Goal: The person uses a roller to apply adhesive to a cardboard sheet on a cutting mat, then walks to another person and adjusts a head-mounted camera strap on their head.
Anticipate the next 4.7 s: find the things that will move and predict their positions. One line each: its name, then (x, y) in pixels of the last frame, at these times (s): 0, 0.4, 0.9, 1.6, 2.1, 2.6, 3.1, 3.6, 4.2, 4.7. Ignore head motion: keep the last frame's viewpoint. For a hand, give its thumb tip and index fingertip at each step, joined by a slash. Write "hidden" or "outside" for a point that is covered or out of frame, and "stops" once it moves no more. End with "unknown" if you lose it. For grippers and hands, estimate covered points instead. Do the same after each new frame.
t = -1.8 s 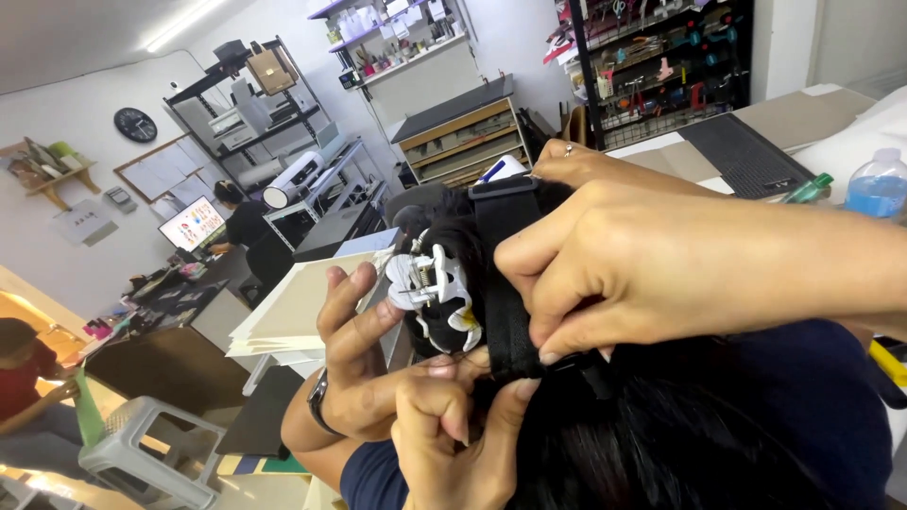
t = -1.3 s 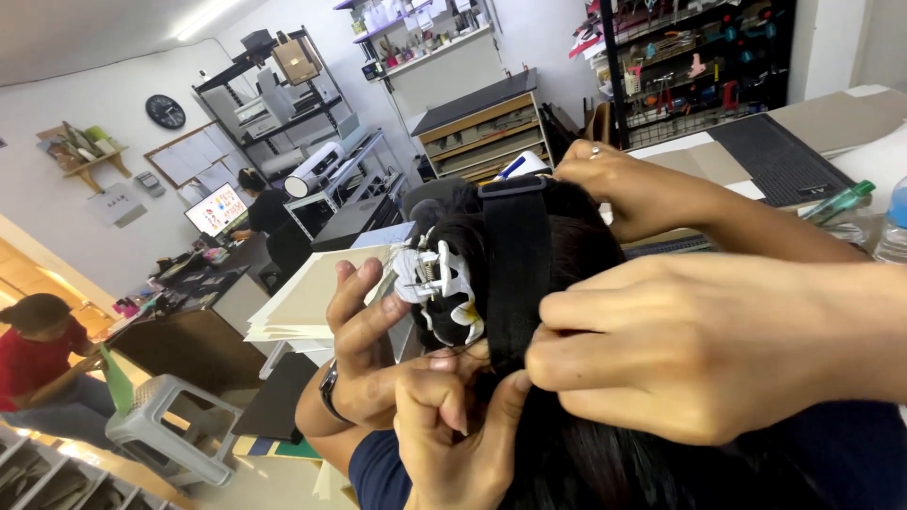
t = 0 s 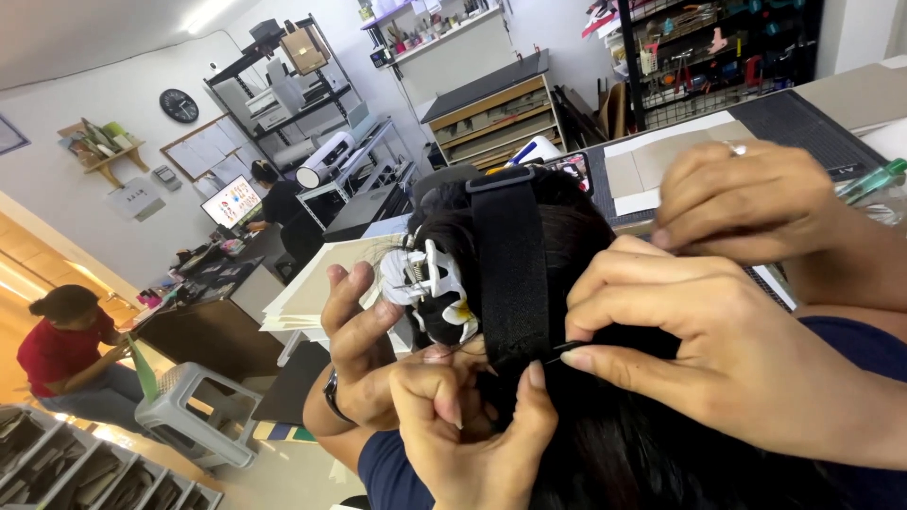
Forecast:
black bobby pin: (567, 347) (569, 360) (571, 357) (566, 339) (565, 329) (567, 325) (571, 315) (569, 319) (577, 323) (582, 330)
left hand: (536, 370)/(459, 411) (536, 362)/(465, 411) (540, 353)/(482, 401) (536, 348)/(455, 370) (531, 334)/(458, 361) (538, 335)/(468, 360) (538, 323)/(475, 344) (535, 329)/(463, 335) (537, 326)/(453, 342) (546, 336)/(469, 357)
right hand: (569, 362)/(577, 359) (579, 368)/(582, 367) (582, 361)/(580, 358) (574, 338)/(590, 344) (568, 330)/(592, 338) (573, 322)/(592, 331) (574, 315)/(589, 323) (576, 320)/(588, 327) (580, 326)/(592, 336) (584, 329)/(594, 340)

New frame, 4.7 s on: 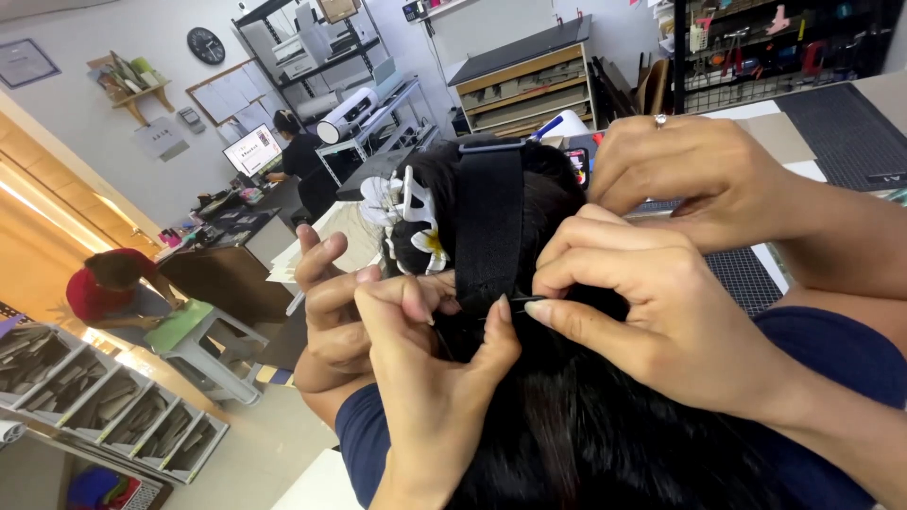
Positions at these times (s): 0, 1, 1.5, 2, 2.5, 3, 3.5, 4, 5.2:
black bobby pin: (523, 303) (524, 308) (524, 309) (511, 310) (498, 323) (512, 341) (512, 341) hidden hidden
left hand: (503, 307)/(421, 319) (494, 312)/(416, 314) (507, 316)/(423, 321) (481, 317)/(420, 319) (479, 330)/(430, 330) (494, 350)/(433, 347) (502, 354)/(445, 350) (514, 356)/(470, 341) (529, 417)/(499, 373)
right hand: (530, 304)/(541, 315) (539, 305)/(549, 317) (529, 306)/(542, 317) (556, 307)/(544, 288) (520, 304)/(538, 316) (605, 285)/(588, 242) (565, 307)/(561, 246) (553, 326)/(581, 204) (601, 350)/(676, 303)

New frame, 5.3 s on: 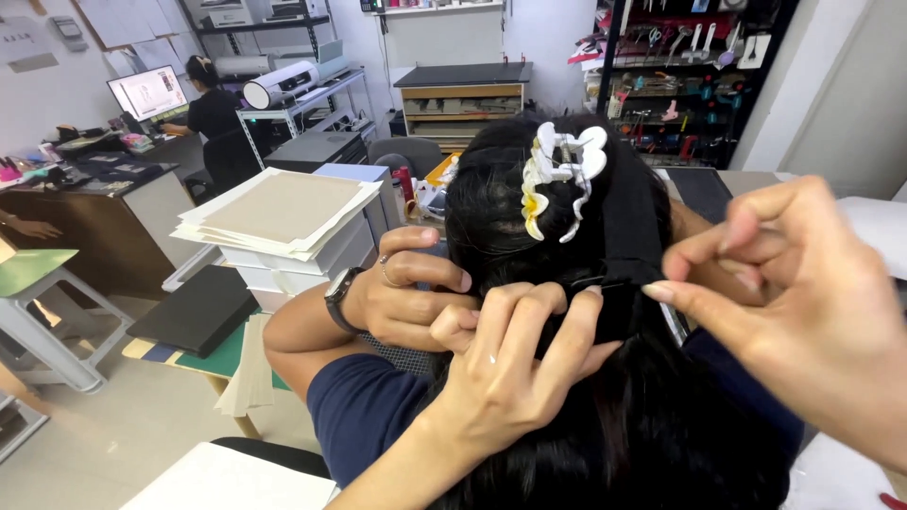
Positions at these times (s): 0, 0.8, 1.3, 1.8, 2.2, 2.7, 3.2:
left hand: (616, 328)/(586, 293) (601, 306)/(562, 312) (598, 305)/(561, 314) (589, 304)/(562, 305) (562, 332)/(535, 316) (506, 280)/(496, 213) unknown
right hand: (658, 285)/(734, 246) (627, 190)/(607, 237) (591, 224)/(616, 243) (656, 184)/(622, 198) (877, 395)/(858, 380) unknown

